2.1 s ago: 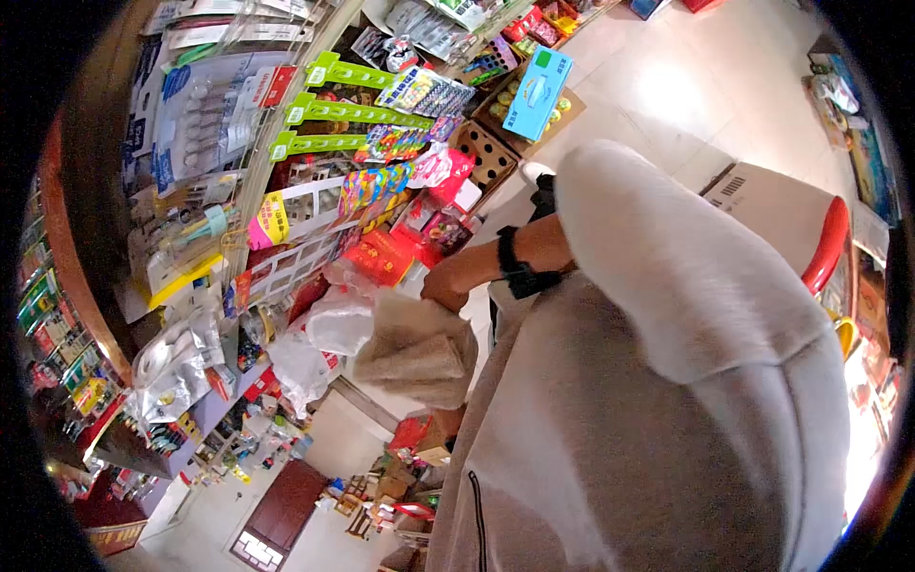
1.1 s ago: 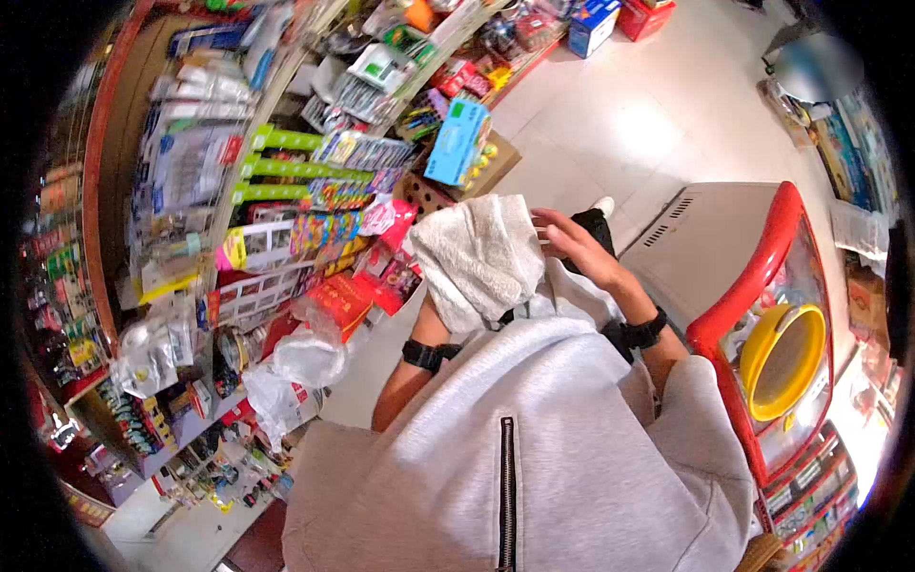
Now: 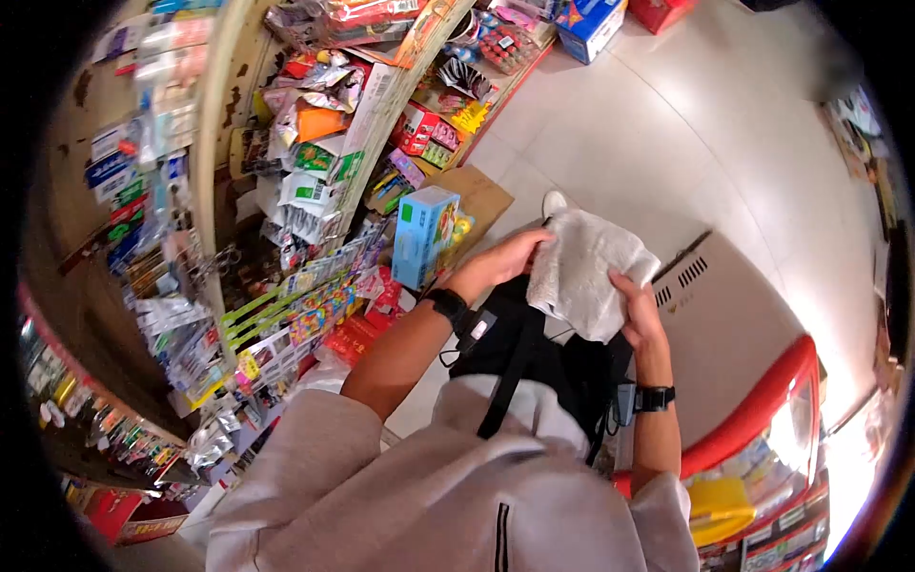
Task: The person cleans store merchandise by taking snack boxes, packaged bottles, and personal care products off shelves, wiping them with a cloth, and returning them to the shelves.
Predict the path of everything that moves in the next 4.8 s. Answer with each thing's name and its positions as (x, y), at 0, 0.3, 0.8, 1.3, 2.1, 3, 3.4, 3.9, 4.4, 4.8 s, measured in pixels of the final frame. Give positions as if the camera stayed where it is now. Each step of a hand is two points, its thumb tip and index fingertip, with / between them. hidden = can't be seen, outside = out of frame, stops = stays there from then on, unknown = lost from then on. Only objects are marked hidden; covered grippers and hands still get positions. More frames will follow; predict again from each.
white-grey cleaning cloth: (589, 272) (624, 187) (597, 145) (592, 144) (649, 124) (631, 122) (645, 126) (649, 125) (655, 128) (663, 129)
red and white snack box: (415, 129) (415, 129) (411, 117) (412, 116) (596, 99) (602, 103) (615, 117) (622, 116) (618, 119) (618, 123)
left hand: (551, 231)/(565, 237) (458, 151)/(442, 144) (434, 134)/(413, 113) (438, 127)/(416, 117) (601, 112)/(586, 88) (615, 116)/(604, 99) (625, 132)/(615, 108) (628, 138)/(623, 108) (623, 127)/(625, 109) (603, 101)/(609, 100)
right hand: (612, 270)/(606, 254) (635, 183)/(639, 181) (611, 139)/(613, 139) (600, 137)/(599, 135) (654, 128)/(657, 120) (626, 138)/(631, 119) (645, 122)/(650, 114) (626, 123)/(644, 107) (636, 124)/(645, 115) (651, 129)/(652, 115)

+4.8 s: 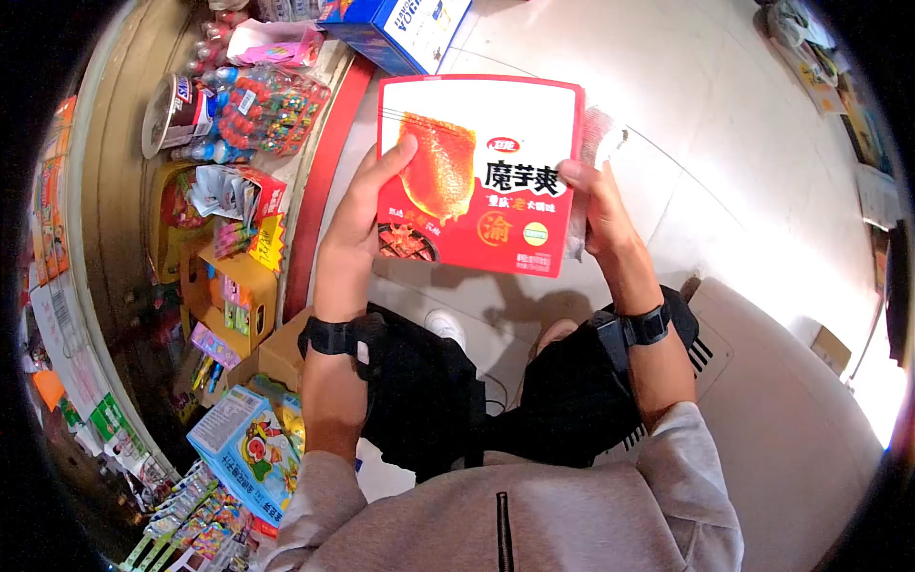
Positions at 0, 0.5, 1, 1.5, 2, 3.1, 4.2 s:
white-grey cleaning cloth: (596, 146) (590, 130) (581, 118) (509, 184) (541, 142) (549, 132) (539, 128)
red and white snack box: (479, 174) (472, 155) (461, 166) (401, 134) (446, 143) (469, 186) (477, 193)
left hand: (396, 135)/(428, 126) (416, 130)/(429, 119) (411, 138)/(408, 112) (353, 123)/(340, 108) (466, 167)/(384, 110) (466, 197)/(394, 104) (486, 212)/(422, 114)
right hand: (562, 161)/(555, 121) (571, 128)/(546, 125) (577, 129)/(572, 110) (507, 172)/(521, 141) (539, 136)/(547, 119) (508, 148)/(520, 120) (538, 134)/(513, 122)

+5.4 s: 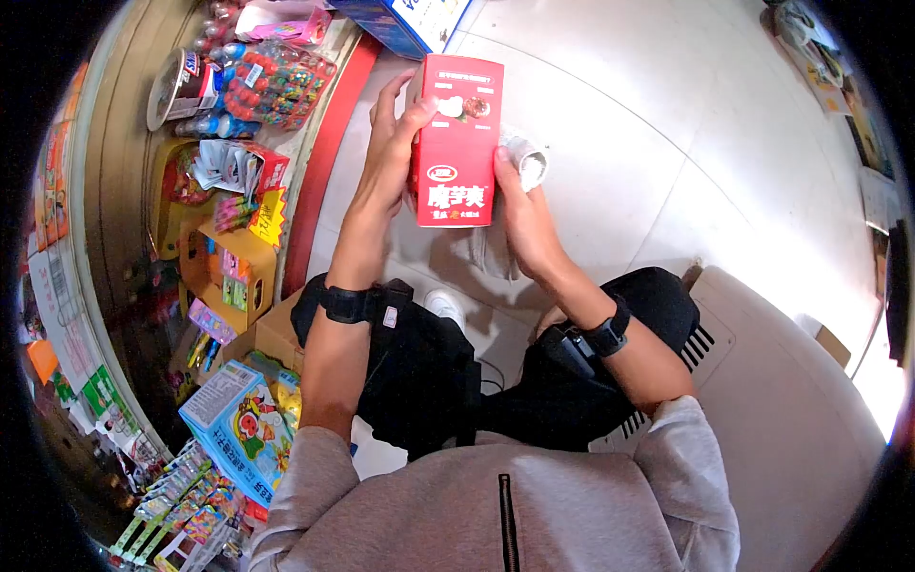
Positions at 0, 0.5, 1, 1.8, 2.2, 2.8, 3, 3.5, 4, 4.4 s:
white-grey cleaning cloth: (520, 169) (542, 191) (563, 140) (561, 115) (513, 166) (554, 168) (531, 162) (515, 171) (518, 177) (500, 179)
red and white snack box: (457, 140) (451, 120) (452, 141) (466, 141) (442, 155) (432, 138) (285, 169) (173, 292) (197, 247) (198, 251)
left hand: (426, 101)/(411, 76) (375, 91)/(362, 78) (428, 119)/(393, 79) (470, 167)/(457, 95) (441, 169)/(458, 113) (426, 196)/(352, 126) (276, 232)/(199, 200) (155, 318)/(165, 316) (209, 259)/(207, 257) (291, 194)/(302, 201)
right hand: (501, 150)/(481, 147) (531, 131)/(521, 113) (541, 139)/(553, 106) (564, 152)/(565, 101) (520, 173)/(501, 132) (558, 126)/(552, 111) (541, 134)/(529, 111) (523, 150)/(514, 119) (531, 157)/(517, 127) (512, 153)/(504, 133)

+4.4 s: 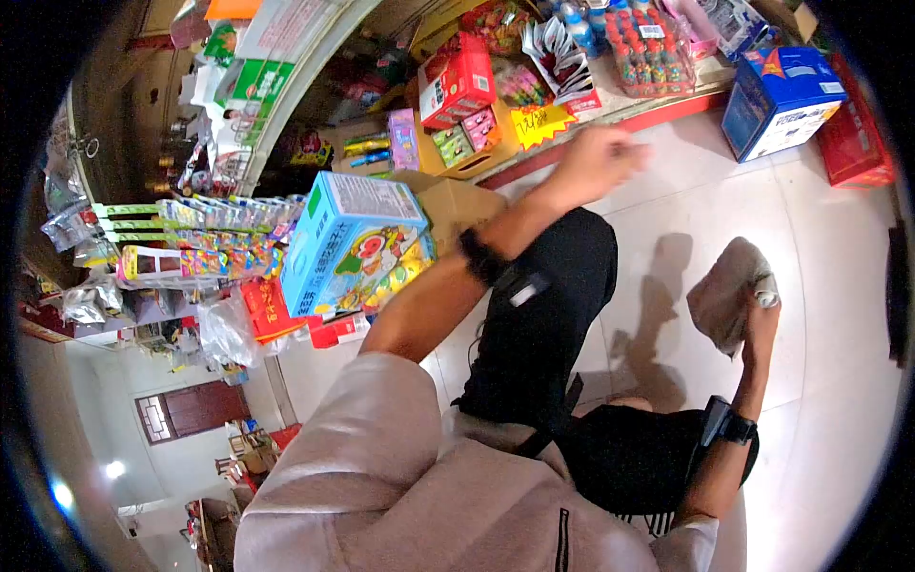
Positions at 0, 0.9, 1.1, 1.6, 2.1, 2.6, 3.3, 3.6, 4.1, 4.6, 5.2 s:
white-grey cleaning cloth: (728, 293) (751, 285) (766, 281) (752, 294) (739, 231) (584, 90) (522, 105) (529, 89) (537, 84) (540, 83) (549, 99)
round Snickers tub: outside outside outside outside outside outside outside outside outside (558, 26) (588, 45)
left hand: (650, 158)/(642, 168) (760, 270)/(758, 254) (765, 271)/(756, 241) (772, 289)/(771, 248) (731, 172)/(733, 172) (554, 64)/(590, 59) (479, 89)/(510, 70) (490, 78)/(523, 60) (568, 81)/(551, 52) (506, 70)/(537, 61) (513, 70)/(557, 58)
right hand: (752, 289)/(756, 271) (774, 293)/(777, 283) (777, 293)/(779, 286) (768, 292)/(775, 280) (766, 198)/(760, 188) (601, 1)/outside outside outside outside (577, 32)/(603, 22) (608, 43)/(624, 34)

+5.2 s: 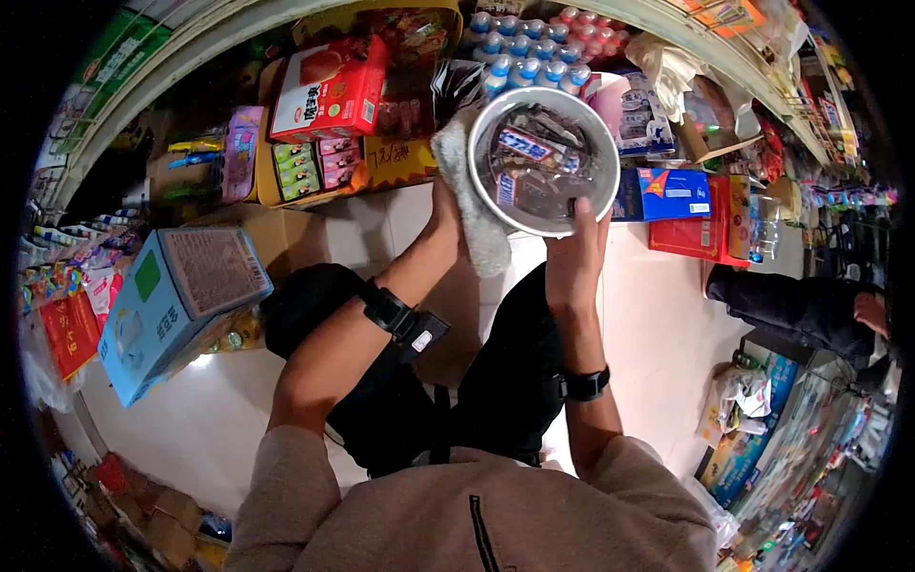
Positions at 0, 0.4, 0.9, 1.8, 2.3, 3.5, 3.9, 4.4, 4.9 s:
white-grey cleaning cloth: (463, 186) (468, 204) (469, 212) (484, 220) (483, 218) (471, 208) (474, 199) (523, 202) (533, 197)
round Snickers tub: (543, 160) (549, 190) (549, 196) (564, 235) (561, 231) (534, 212) (531, 249) (548, 251) (594, 206)
left hand: (441, 140)/(487, 138) (460, 141)/(508, 145) (472, 144)/(520, 150) (479, 144)/(522, 147) (482, 147)/(519, 149) (455, 149)/(488, 150) (476, 161)/(470, 146) (524, 192)/(510, 162) (524, 211)/(512, 176)
right hand: (585, 200)/(588, 173) (613, 210)/(607, 184) (595, 215)/(599, 181) (625, 237)/(613, 212) (600, 247)/(614, 216) (577, 248)/(618, 212) (595, 261)/(579, 214) (582, 232)/(559, 208) (641, 224)/(606, 184)

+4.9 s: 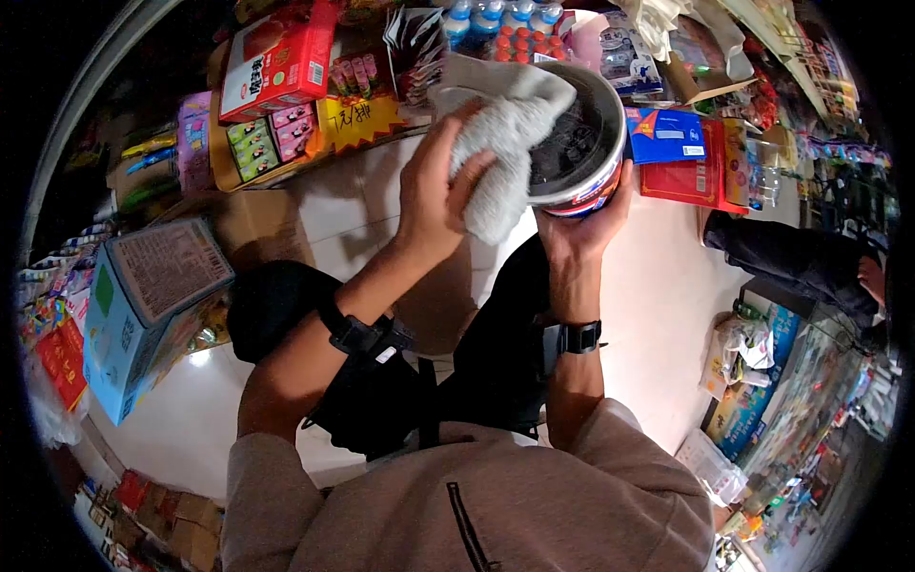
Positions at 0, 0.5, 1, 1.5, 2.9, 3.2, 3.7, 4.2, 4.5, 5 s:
white-grey cleaning cloth: (500, 136) (465, 140) (464, 154) (468, 147) (470, 179) (466, 190) (463, 181) (416, 161) (415, 162) (396, 162)
round Snickers tub: (575, 143) (549, 200) (549, 220) (541, 242) (682, 148) (689, 136) stops
left hand: (490, 153)/(473, 115) (464, 97)/(475, 79) (449, 113)/(481, 113) (446, 127)/(478, 129) (448, 121)/(491, 130) (442, 140)/(480, 146) (434, 130)/(480, 129) (449, 163)/(441, 123) (345, 121)/(385, 93) (342, 116)/(384, 98)
right hand: (633, 163)/(588, 120) (578, 223)/(568, 204) (556, 241)/(555, 218) (556, 250)/(555, 228) (716, 184)/(697, 168) (715, 164)/(705, 166) (728, 191)/(726, 189) (519, 35)/(527, 3) (516, 8)/outside (524, 6)/outside

